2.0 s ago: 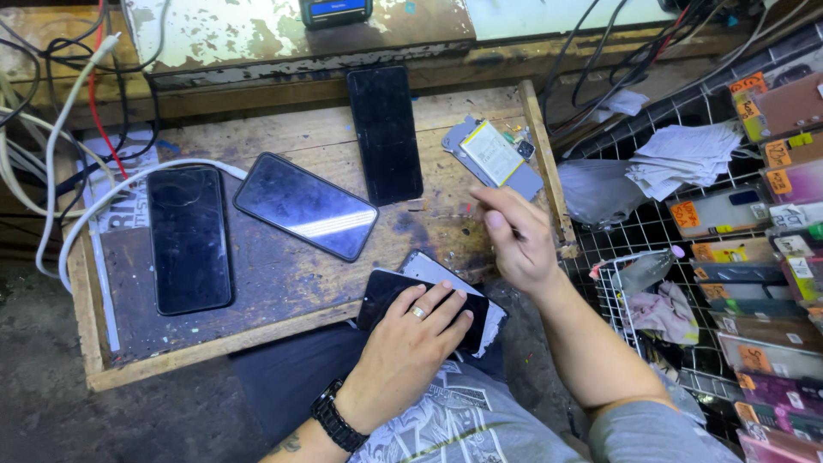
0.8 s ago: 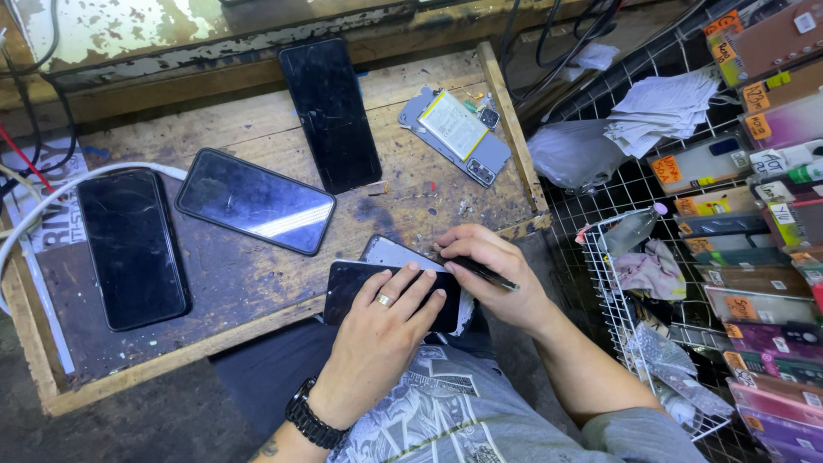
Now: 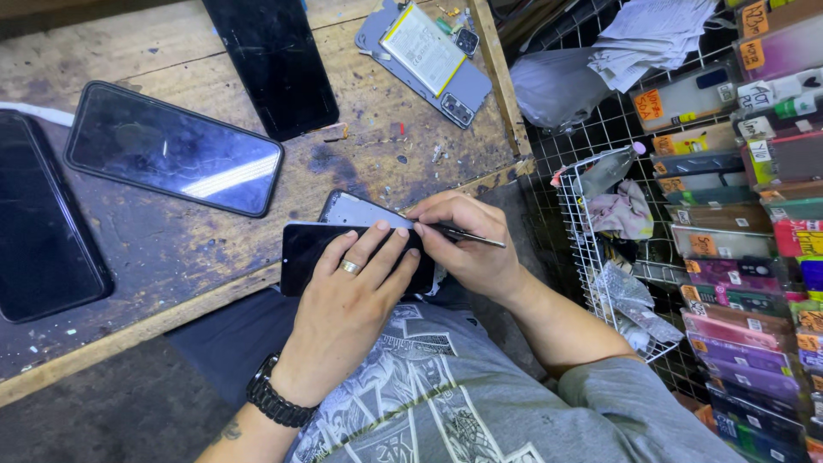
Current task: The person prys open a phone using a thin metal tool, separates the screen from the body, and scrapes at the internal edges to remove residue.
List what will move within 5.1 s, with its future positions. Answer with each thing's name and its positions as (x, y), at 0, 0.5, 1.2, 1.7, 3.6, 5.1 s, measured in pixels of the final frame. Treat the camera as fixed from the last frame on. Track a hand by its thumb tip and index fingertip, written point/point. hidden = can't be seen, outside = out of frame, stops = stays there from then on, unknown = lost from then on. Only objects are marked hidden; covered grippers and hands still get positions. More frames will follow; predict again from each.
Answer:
thin metal tweezers: (455, 231) (448, 241) (445, 243) (441, 242) hidden hidden

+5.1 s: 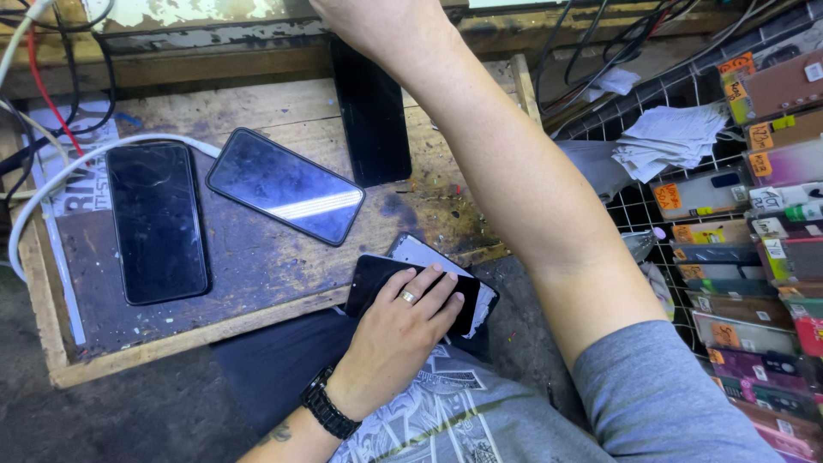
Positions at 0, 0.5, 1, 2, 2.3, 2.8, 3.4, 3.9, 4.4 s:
thin metal tweezers: hidden hidden (382, 15) (382, 58) (357, 38) (419, 102) (490, 241) (470, 269) (466, 281)

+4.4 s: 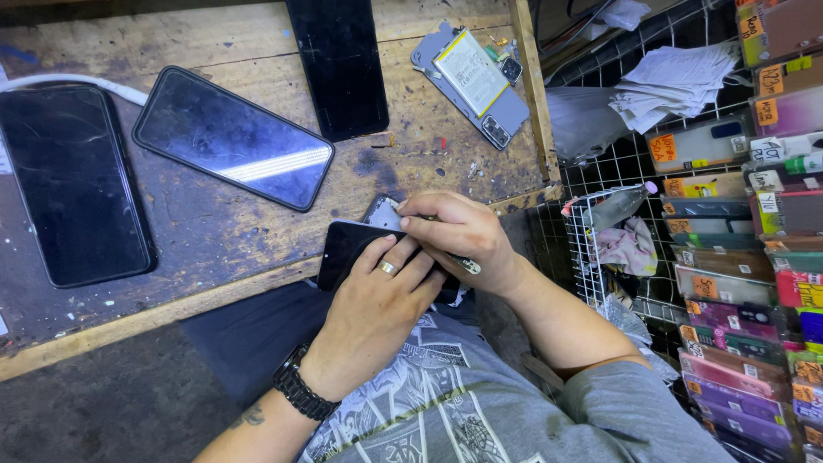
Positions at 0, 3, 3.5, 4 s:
thin metal tweezers: (445, 246) hidden hidden (342, 16)

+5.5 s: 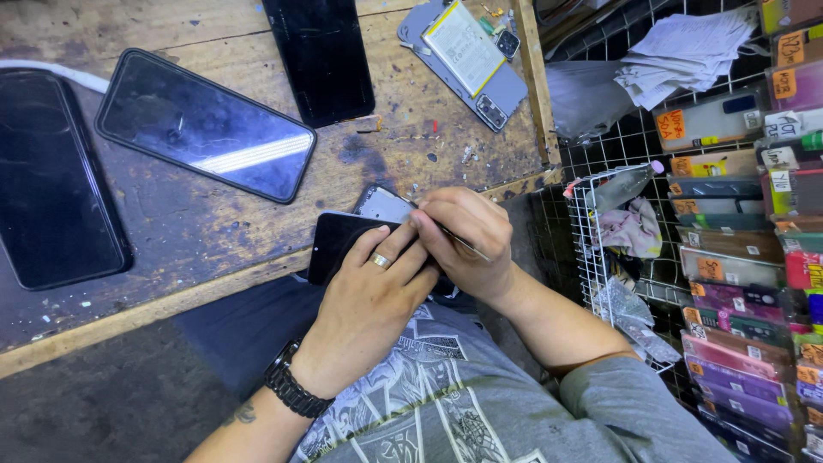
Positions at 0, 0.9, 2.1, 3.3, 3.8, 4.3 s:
thin metal tweezers: (453, 235) (444, 241) (441, 252) (422, 222) (420, 226) (393, 208)
right hand: (413, 212)/(422, 206) (401, 212)/(409, 210) (398, 218)/(405, 216) (380, 210)/(384, 203) (380, 209)/(383, 202) (368, 205)/(360, 177)

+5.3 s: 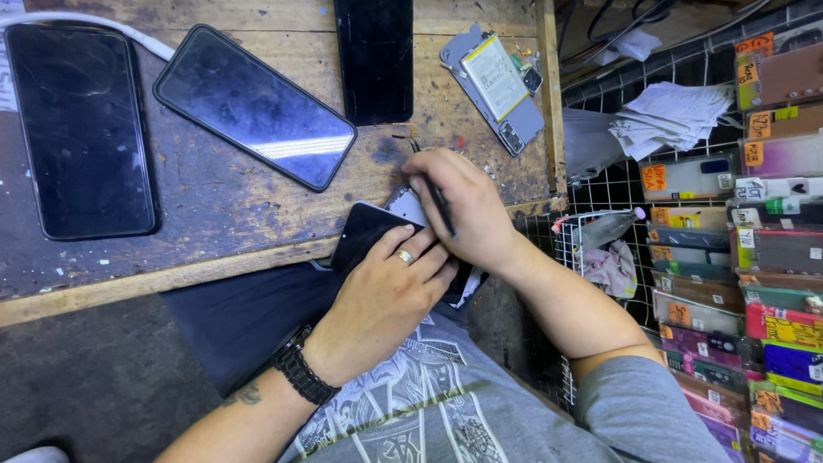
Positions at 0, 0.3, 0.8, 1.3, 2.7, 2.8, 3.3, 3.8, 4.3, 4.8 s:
thin metal tweezers: (435, 193) (482, 187) (478, 201) (424, 198) (512, 198) (511, 203) (502, 207) (501, 213) stops
phone body with silver inner plate: (431, 243) (437, 243) (436, 241) (434, 241) (442, 227) stops
left hand: (433, 290)/(449, 263) (433, 288)/(452, 261) (431, 289)/(451, 260) (435, 292)/(451, 268) (428, 284)/(457, 253) stops
right hand: (416, 182)/(410, 168) (453, 184)/(448, 172) (457, 180)/(456, 165) (414, 185)/(413, 176) (483, 188)/(483, 161) (486, 191)/(482, 170) (475, 187)/(483, 173) (473, 191)/(481, 179) (467, 190)/(474, 178) (465, 191)/(474, 179)

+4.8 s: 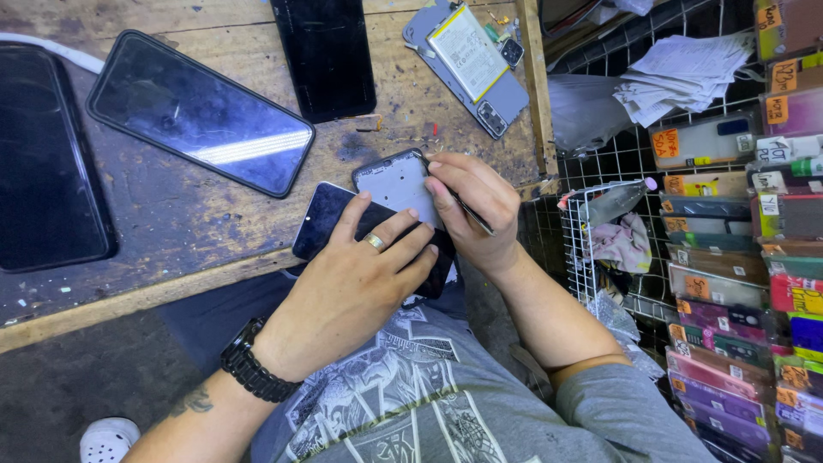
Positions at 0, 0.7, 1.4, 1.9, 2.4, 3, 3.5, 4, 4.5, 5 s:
thin metal tweezers: (462, 203) (454, 202) (467, 190) (467, 235) (443, 178) (437, 164) (437, 171) (434, 176) (419, 194) (413, 199)
black detached phone screen: (373, 240) (374, 237) (390, 242) (396, 237) (389, 242) (383, 242) stops
left hand: (398, 286)/(430, 249) (403, 300)/(421, 221) (378, 287)/(391, 217) (392, 282)/(384, 209) (392, 289)/(383, 217) stops
right hand: (427, 181)/(434, 168) (423, 180)/(430, 166) (434, 180)/(439, 161) (438, 216)/(435, 192) (411, 175)/(417, 168) (407, 163)/(404, 146) (413, 171)/(400, 154) (406, 174)/(397, 157) (392, 187)/(386, 171) (386, 197)/(380, 182)

